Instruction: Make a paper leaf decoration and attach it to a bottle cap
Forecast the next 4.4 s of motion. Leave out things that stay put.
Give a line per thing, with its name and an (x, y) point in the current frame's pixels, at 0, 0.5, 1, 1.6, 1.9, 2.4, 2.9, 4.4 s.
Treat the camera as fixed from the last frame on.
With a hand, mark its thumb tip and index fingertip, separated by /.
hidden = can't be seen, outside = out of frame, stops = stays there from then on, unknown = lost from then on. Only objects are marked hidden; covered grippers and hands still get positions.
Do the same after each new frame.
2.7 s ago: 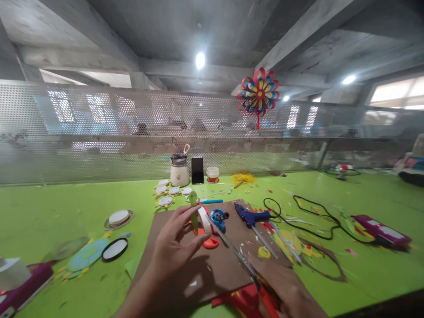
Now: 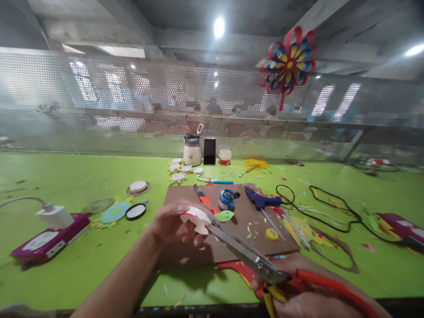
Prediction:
red and yellow handled scissors: hidden hidden (262, 258) (257, 252) (261, 252) (261, 255) (266, 274) (259, 280)
white round cap with red stripe: (198, 219) (202, 214) (206, 210) (206, 205) (208, 205) (208, 204) (209, 214) (203, 212)
green paper leaf: (223, 216) (221, 210) hidden hidden hidden (221, 200) (223, 209) (217, 207)
left hand: (186, 209)/(210, 220) (199, 198)/(209, 212) (204, 199)/(212, 209) (210, 203)/(215, 206) (211, 203)/(216, 205) (211, 205)/(215, 202) (212, 217)/(213, 213) (207, 217)/(213, 207)

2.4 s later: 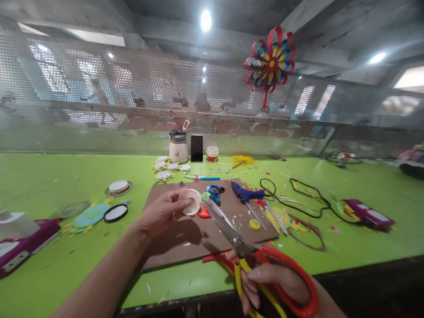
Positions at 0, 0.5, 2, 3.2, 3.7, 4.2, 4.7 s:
red and yellow handled scissors: (242, 246) (246, 263) (238, 270) (238, 272) (239, 273) (239, 274) (241, 267)
white round cap with red stripe: (191, 201) (192, 211) (186, 209) (186, 212) (185, 215) (186, 215) (189, 212)
green paper leaf: (205, 197) (207, 205) (200, 204) (200, 208) (201, 210) (202, 211) (205, 206)
left hand: (195, 202)/(199, 199) (195, 214)/(197, 210) (190, 214)/(197, 204) (187, 218)/(191, 215) (187, 220)/(192, 217) (188, 219)/(192, 218) (191, 215)/(194, 211)
right hand: (252, 276)/(229, 257) (259, 297)/(233, 280) (244, 286)/(226, 293) (259, 312)/(240, 287) unknown

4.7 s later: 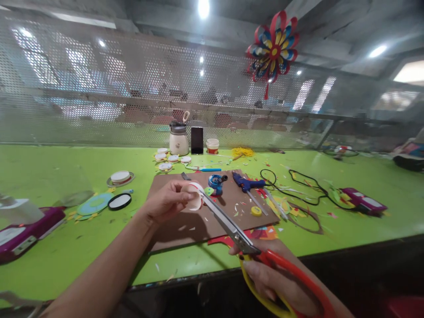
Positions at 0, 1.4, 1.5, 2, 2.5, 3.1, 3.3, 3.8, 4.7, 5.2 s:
red and yellow handled scissors: (245, 245) (230, 190) (232, 190) (230, 188) (226, 182) (233, 224) (236, 219) (233, 223) (235, 222) (238, 222)
white round cap with red stripe: (193, 196) (202, 185) (204, 183) (207, 190) (205, 186) (186, 166) (191, 168) (193, 173) (195, 169) (198, 170)
green paper leaf: (209, 191) hidden hidden (215, 174) (200, 162) (182, 149) (190, 150) (190, 151) (192, 152) (196, 155)
left hand: (196, 198)/(199, 196) (208, 191)/(211, 179) (206, 192)/(210, 176) (203, 189)/(213, 179) (202, 191)/(208, 173) (188, 177)/(186, 156) (192, 181)/(191, 157) (195, 186)/(193, 161) (196, 182)/(192, 158) (197, 184)/(197, 160)
right hand: (258, 276)/(242, 259) (219, 187)/(222, 168) (221, 185)/(226, 162) (216, 188)/(218, 163) (218, 185)/(215, 164) (224, 239)/(220, 227) (227, 232)/(231, 206) (226, 236)/(221, 224) (244, 238)/(234, 212) (246, 238)/(235, 210)

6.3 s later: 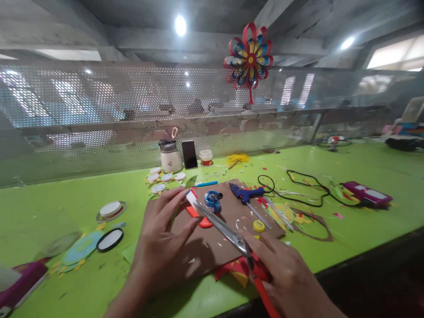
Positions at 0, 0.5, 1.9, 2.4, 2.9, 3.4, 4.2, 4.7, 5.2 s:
red and yellow handled scissors: (245, 248) (244, 249) (248, 255) (261, 250) (259, 252) (248, 239) (241, 237) stops
white round cap with red stripe: (192, 199) (191, 198) (192, 199) (187, 199) (183, 199) (174, 197) (182, 199) (186, 200) (195, 195)
green paper leaf: hidden hidden hidden (177, 188) (171, 195) (162, 191) (171, 193) (180, 192) (182, 210)
left hand: (195, 216)/(191, 190) (195, 215)/(190, 189) (193, 216)/(188, 190) (188, 215)/(180, 188) (183, 213)/(175, 190) (180, 212)/(168, 187) (186, 210)/(176, 190) (193, 209)/(182, 190) (189, 216)/(189, 199)
right hand: (258, 267)/(239, 235) (257, 266)/(239, 236) (260, 274)/(235, 248) (266, 258)/(245, 236) (261, 261)/(243, 239) (261, 252)/(248, 232) (211, 207)/(202, 201) (197, 207)/(197, 211) (204, 206)/(202, 206)

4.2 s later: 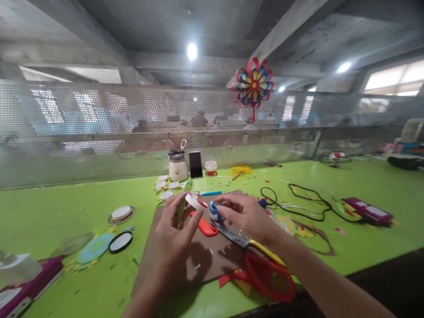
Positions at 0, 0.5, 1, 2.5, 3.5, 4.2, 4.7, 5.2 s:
white round cap with red stripe: (195, 202) (199, 203) (206, 200) (203, 214) (195, 210) (180, 205) (190, 209) (201, 215)
green paper leaf: (185, 196) (193, 196) (194, 212) (214, 206) (208, 217) (208, 231) (203, 212) (195, 212)
left hand: (198, 212)/(189, 194) (204, 211)/(195, 194) (200, 217)/(200, 203) (197, 211)/(202, 203) (192, 206)/(196, 202) (180, 204)/(184, 202) unknown
right hand: (220, 210)/(211, 205) (209, 210)/(208, 213) (213, 210)/(211, 210) (219, 207)/(213, 204) (220, 205)/(221, 210) (214, 213)/(217, 216) (209, 204)/(214, 208) (209, 201)/(211, 207)

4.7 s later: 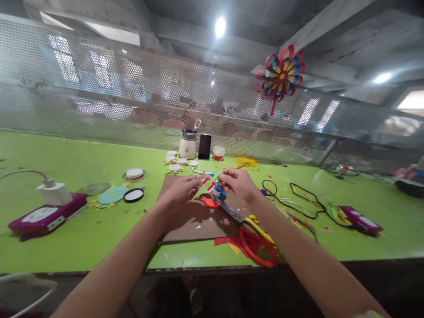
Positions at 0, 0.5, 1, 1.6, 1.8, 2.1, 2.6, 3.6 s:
white round cap with red stripe: (198, 178) (208, 184) (207, 184) (207, 185) (208, 186) (206, 190) (207, 192) hidden
green paper leaf: (210, 182) (202, 181) (209, 182) (209, 183) (209, 184) (206, 188) (205, 190) hidden
right hand: (217, 176)/(220, 181) (216, 175)/(217, 181) (217, 178)/(216, 183) (214, 178)/(217, 186) (215, 180)/(216, 184) (213, 183)/(213, 183) (215, 186)/(212, 181) (210, 190)/(206, 191)

